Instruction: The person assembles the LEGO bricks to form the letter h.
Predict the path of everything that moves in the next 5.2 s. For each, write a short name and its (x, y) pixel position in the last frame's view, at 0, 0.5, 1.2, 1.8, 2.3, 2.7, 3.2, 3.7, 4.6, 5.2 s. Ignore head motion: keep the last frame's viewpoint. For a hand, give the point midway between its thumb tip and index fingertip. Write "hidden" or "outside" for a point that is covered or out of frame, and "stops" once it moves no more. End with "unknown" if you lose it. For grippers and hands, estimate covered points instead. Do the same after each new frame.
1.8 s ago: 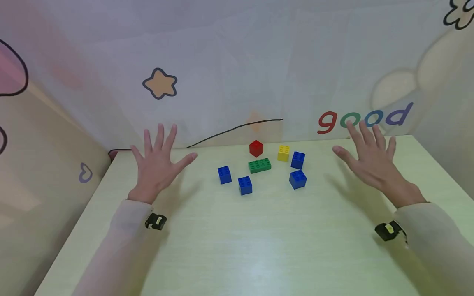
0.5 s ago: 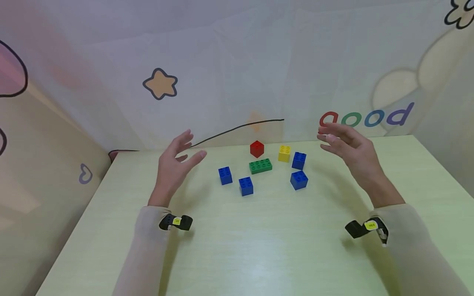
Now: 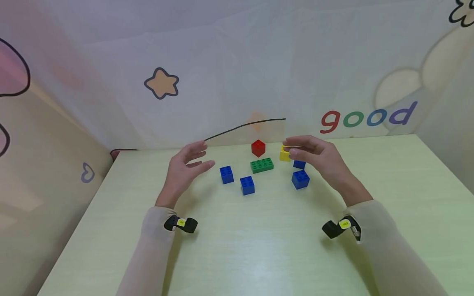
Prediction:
blue square LEGO brick: (227, 174) (227, 174) (227, 174) (227, 175) (227, 174) (227, 175) (231, 178) (234, 182) (236, 185) (237, 186)
blue square LEGO brick: (247, 185) (247, 185) (247, 185) (247, 185) (247, 185) (247, 184) (246, 176) (243, 168) (236, 171) (235, 174)
left hand: (213, 151) (219, 160) (224, 165) (227, 169) (227, 170) (227, 171) (230, 173) (233, 177) stops
right hand: (288, 146) (268, 155) (253, 168) (251, 176) (252, 178) (252, 177) (252, 170) (249, 164) (243, 166) (241, 168)

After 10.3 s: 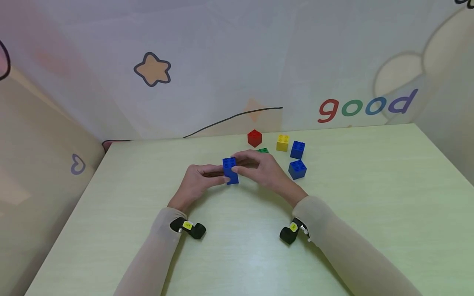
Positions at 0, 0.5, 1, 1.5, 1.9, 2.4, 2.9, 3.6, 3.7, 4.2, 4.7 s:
right hand: (236, 163) (237, 162) (236, 162) (236, 163) (238, 160) (244, 160) (254, 157) (280, 144) (284, 145) (300, 150) (302, 158)

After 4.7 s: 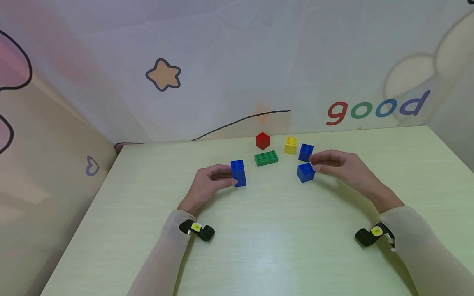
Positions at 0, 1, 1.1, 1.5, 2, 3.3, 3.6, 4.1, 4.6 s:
blue square LEGO brick: (305, 172) (304, 172) (304, 172) (303, 173) (305, 175) (311, 174) (311, 175) (314, 175) (315, 175)
right hand: (310, 161) (309, 167) (308, 166) (306, 168) (308, 171) (313, 168) (312, 169) (316, 169) (317, 169)

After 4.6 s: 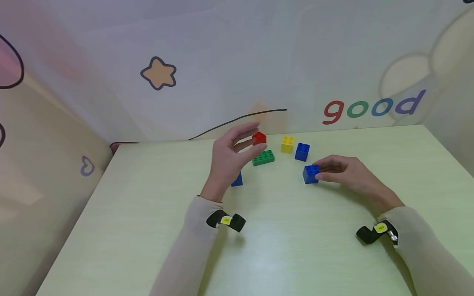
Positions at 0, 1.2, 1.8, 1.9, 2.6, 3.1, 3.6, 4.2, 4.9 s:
blue square LEGO brick: (302, 151) (302, 151) (303, 153) (303, 154) (302, 155) (302, 155) (305, 151) (313, 159) (314, 162)
left hand: (261, 135) (299, 142) (301, 147) (301, 147) (300, 151) (299, 152) (301, 148) (307, 155) (308, 159)

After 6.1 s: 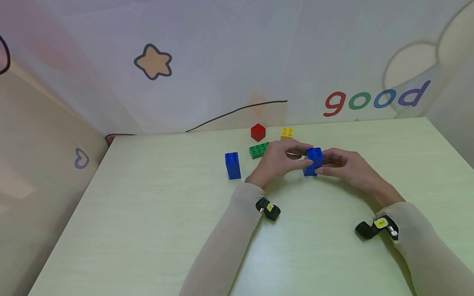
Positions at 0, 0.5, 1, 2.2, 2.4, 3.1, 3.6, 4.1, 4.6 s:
left hand: (309, 154) (309, 154) (310, 154) (310, 155) (309, 155) (309, 155) (303, 153) (281, 151) (252, 144)

